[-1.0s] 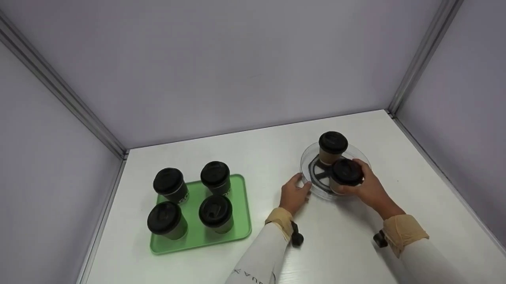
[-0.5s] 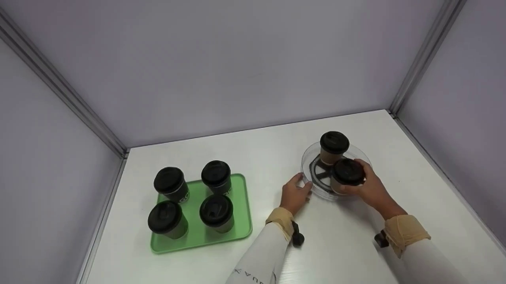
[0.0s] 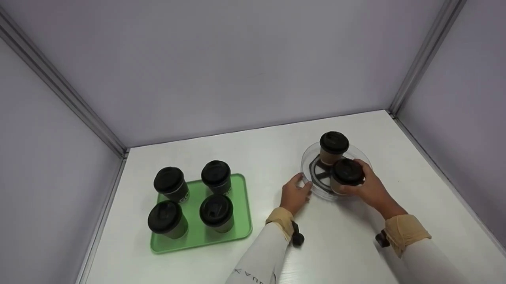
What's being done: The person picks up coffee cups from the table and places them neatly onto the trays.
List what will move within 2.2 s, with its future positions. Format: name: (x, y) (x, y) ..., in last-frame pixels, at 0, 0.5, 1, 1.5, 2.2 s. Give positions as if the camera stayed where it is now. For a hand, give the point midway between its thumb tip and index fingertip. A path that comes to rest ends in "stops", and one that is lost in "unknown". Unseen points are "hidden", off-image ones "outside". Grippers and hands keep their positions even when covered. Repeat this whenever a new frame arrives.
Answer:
left hand: (307, 175) (307, 176) (302, 180) (293, 186) (255, 188)
right hand: (347, 171) (352, 169) (365, 174) (379, 190) (410, 177)

